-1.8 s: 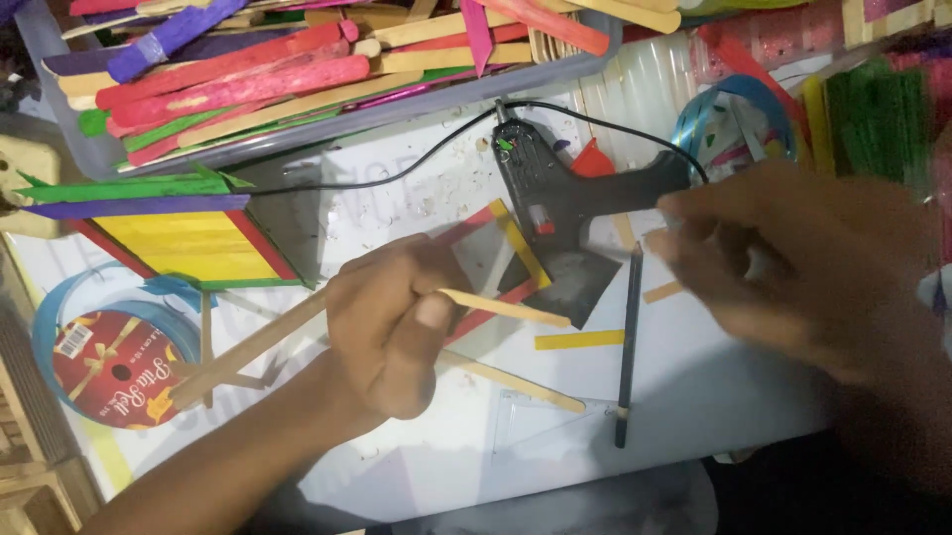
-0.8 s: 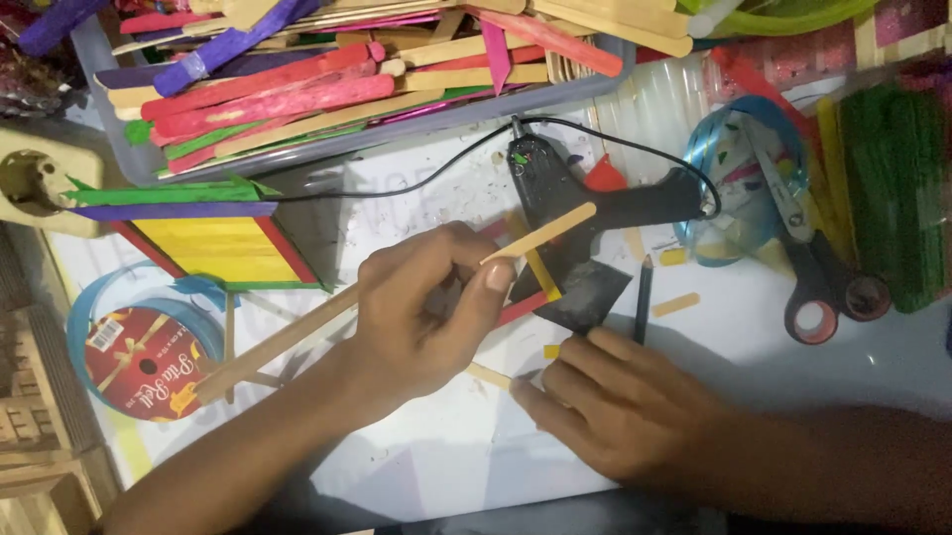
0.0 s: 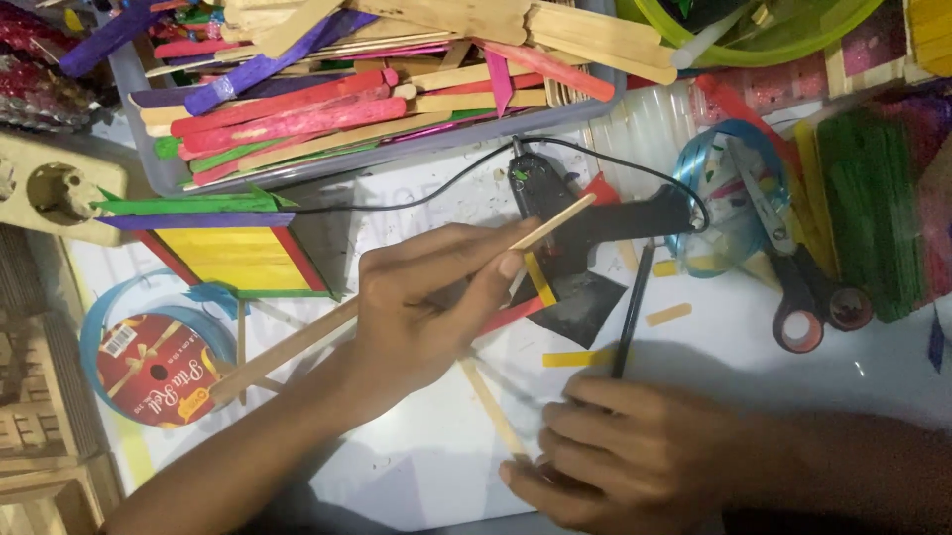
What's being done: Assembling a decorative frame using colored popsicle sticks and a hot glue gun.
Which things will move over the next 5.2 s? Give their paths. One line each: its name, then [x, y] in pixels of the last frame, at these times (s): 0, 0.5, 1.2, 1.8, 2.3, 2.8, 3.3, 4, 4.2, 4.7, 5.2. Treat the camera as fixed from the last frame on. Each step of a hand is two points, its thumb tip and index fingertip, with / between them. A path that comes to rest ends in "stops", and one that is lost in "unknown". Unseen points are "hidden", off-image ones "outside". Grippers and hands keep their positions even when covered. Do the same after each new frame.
plain wooden popsicle stick: [547, 227] [541, 241] [541, 244] [571, 292] [556, 292] [571, 282] [541, 245] [565, 255] stops
plain wooden popsicle stick: [495, 412] [616, 393] [665, 151] stops
clear plastic triangle ruler: hidden hidden [804, 274] [689, 299] [570, 325] [579, 319] [545, 295] [580, 289] stops
left hand: [511, 258]/[529, 223] [493, 250]/[512, 266] [500, 259]/[510, 265] [513, 298]/[537, 306] [523, 302]/[538, 299] [537, 307]/[554, 283] [496, 278]/[515, 259] [528, 294]/[544, 267] [533, 297]/[530, 226] [531, 292]/[542, 244] [533, 291]/[543, 240]
right hand: [531, 489]/[508, 472] [697, 418]/[648, 400] [783, 272]/[770, 182] [584, 325]/[582, 294] [596, 311]/[586, 284] [605, 290]/[607, 281] [581, 256]/[578, 228] [605, 264]/[614, 239] [600, 269]/[610, 247] [605, 263]/[603, 242] [602, 260]/[603, 245]

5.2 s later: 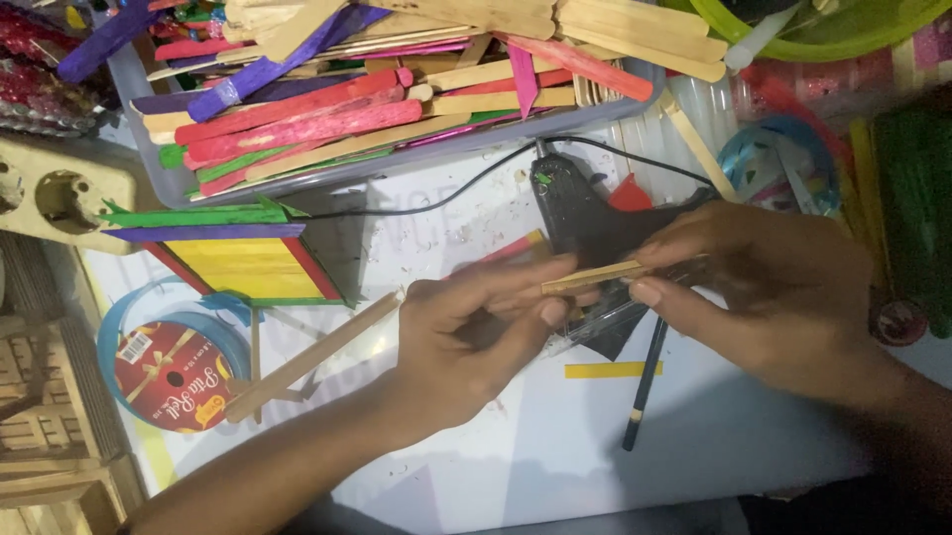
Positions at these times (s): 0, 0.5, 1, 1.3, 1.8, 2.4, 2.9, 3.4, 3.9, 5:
plain wooden popsicle stick: [593, 276] [593, 274] [586, 283] [585, 286] [585, 287] [559, 263] [552, 258] [594, 308] stops
black pencil: [650, 364] [650, 364] [650, 364] [650, 364] [650, 364] [650, 364] [642, 405] [807, 403] [830, 421] [817, 280]
clear plastic triangle ruler: [602, 314] [603, 314] [602, 319] [602, 322] [601, 321] [607, 283] [606, 278] [631, 327] [618, 335] [629, 324]
left hand: [558, 316]/[569, 262] [559, 315]/[564, 244] [566, 316]/[579, 268] [567, 317]/[580, 270] [568, 321]/[577, 272] [533, 293]/[545, 252] [528, 286]/[539, 247] [571, 336]/[587, 292] [570, 337]/[586, 294] [563, 330]/[580, 297]
right hand: [632, 279]/[634, 264] [635, 286]/[640, 259] [627, 292]/[632, 266] [627, 291]/[627, 268] [627, 293]/[631, 267] [754, 343]/[713, 323] [712, 363]/[667, 357] [673, 348]/[679, 271] [653, 314]/[663, 307] [857, 272]/[735, 238]

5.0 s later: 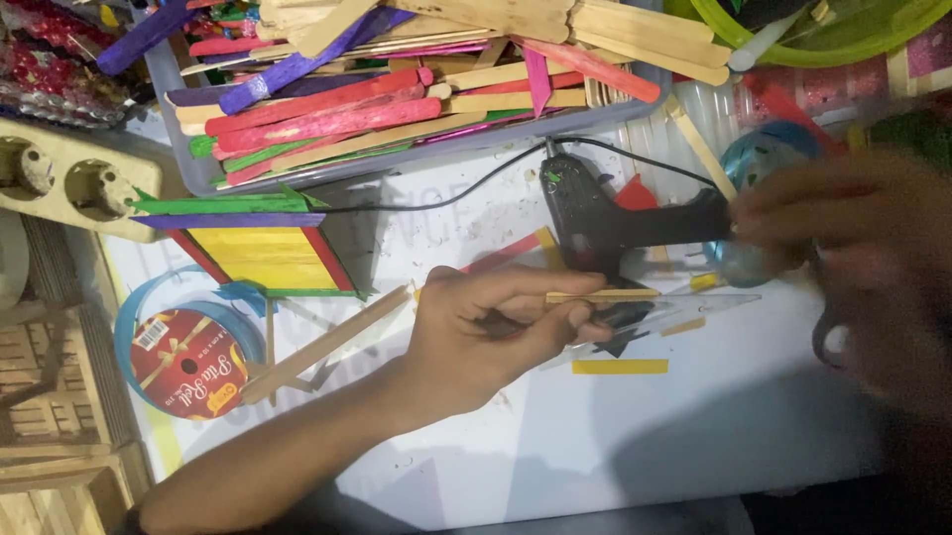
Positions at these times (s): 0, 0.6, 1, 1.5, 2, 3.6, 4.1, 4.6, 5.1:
black pencil: [820, 270] [835, 333] [804, 274] [824, 270] [802, 280] [804, 292] stops
clear plastic triangle ruler: [640, 314] [636, 315] [633, 314] [627, 320] [622, 321] stops
right hand: [858, 263]/[740, 237] [710, 322]/[709, 292] [678, 304]/[683, 278] [678, 293]/[665, 281] [676, 311]/[656, 285] [690, 310]/[653, 250] [666, 311]/[631, 291] [669, 307]/[634, 298] [664, 315]/[626, 277]

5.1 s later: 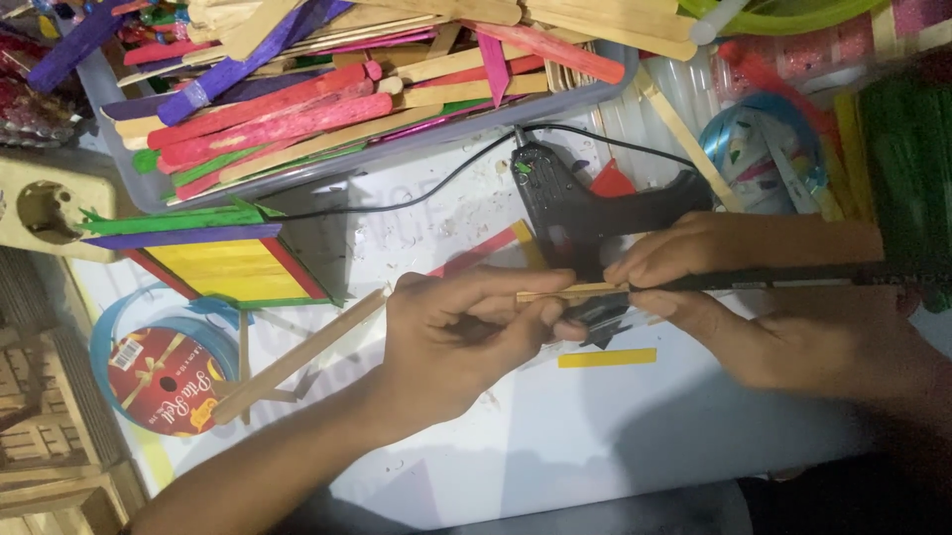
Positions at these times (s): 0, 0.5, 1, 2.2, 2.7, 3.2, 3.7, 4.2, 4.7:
plain wooden popsicle stick: [570, 293] [570, 291] [532, 261] [514, 259] [500, 254] [476, 246] [445, 305] [437, 321] [443, 314]
black pencil: [788, 276] [790, 265] [824, 305] [613, 374] [613, 374] [613, 374] hidden hidden hidden
clear plastic triangle ruler: [607, 317] [610, 314] [559, 371] stops
scissors with black and red handles: [794, 190] [794, 190] [794, 190] [826, 241] [817, 240] [728, 274] [520, 354] [502, 346] [467, 347]
left hand: [549, 321]/[562, 282] [548, 322]/[559, 281] [492, 265]/[503, 243] [527, 262]/[505, 246] [512, 259]/[501, 252] [490, 250]/[467, 233] [454, 299]/[394, 327] [455, 317]/[391, 349] [468, 299]/[412, 339]
right hand: [647, 304]/[608, 265] [656, 266]/[633, 252] [678, 275]/[674, 312] [823, 314]/[810, 250] [866, 322]/[853, 246] [793, 452]/[780, 291] [588, 445]/[553, 242] [581, 451]/[540, 259] [575, 443]/[553, 258]

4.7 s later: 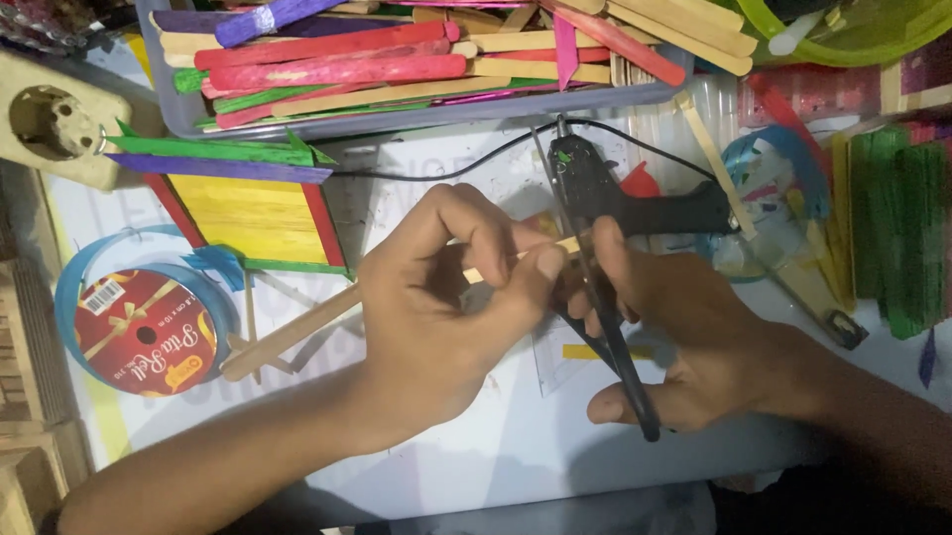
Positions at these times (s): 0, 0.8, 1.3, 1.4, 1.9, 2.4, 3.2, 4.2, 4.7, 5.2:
plain wooden popsicle stick: [524, 260] [522, 255] [521, 256] [520, 256] [522, 255] [523, 254] [521, 254] [523, 253] [563, 237] [603, 233]
scissors with black and red handles: [588, 275] [589, 274] [589, 275] [588, 275] [589, 275] [590, 275] [591, 274] [592, 265] [924, 92] [777, 265]
left hand: [549, 250]/[492, 282] [551, 243]/[492, 271] [552, 244]/[488, 274] [554, 244]/[488, 273] [554, 241]/[488, 271] [553, 242]/[490, 272] [552, 242]/[490, 272] [545, 242]/[488, 267] [577, 244]/[567, 221] [585, 261]/[579, 232]
right hand: [598, 416]/[613, 229] [594, 405]/[608, 226] [594, 405]/[609, 231] [595, 404]/[610, 228] [595, 407]/[608, 225] [594, 409]/[606, 220] [588, 396]/[604, 227] [576, 355]/[615, 223] [826, 165]/outside [797, 333]/[839, 308]

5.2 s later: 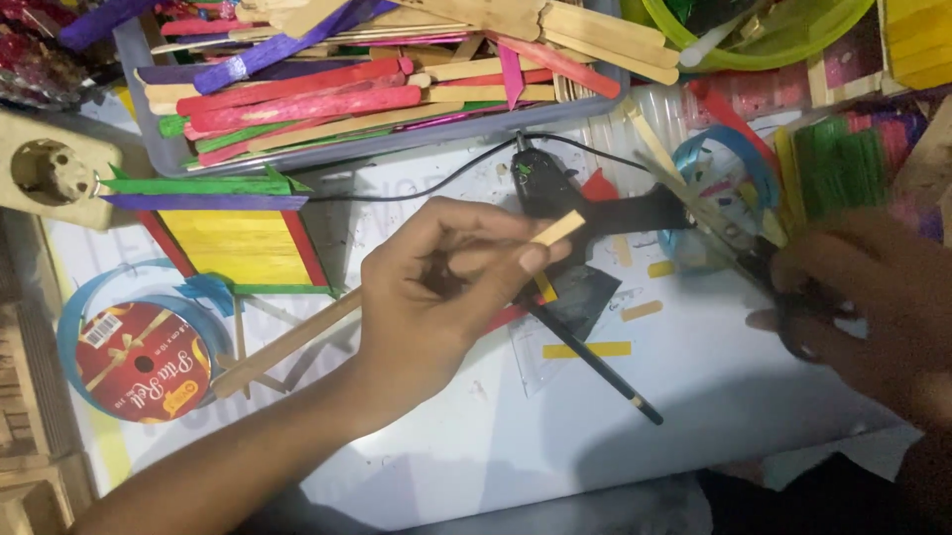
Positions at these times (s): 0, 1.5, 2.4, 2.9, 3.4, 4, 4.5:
scissors with black and red handles: [739, 256] [724, 213] stops
left hand: [533, 262]/[526, 237] [577, 337]/[563, 318] [569, 322]/[544, 320] [567, 313]/[542, 321] [568, 311]/[550, 316] [569, 317]/[557, 310] [562, 293]/[536, 309]
right hand: [762, 319]/[798, 291] [598, 307]/[597, 296] [592, 296]/[594, 297] [615, 270]/[603, 289] [594, 291]/[587, 282] [608, 280]/[604, 295] [606, 279]/[610, 296]

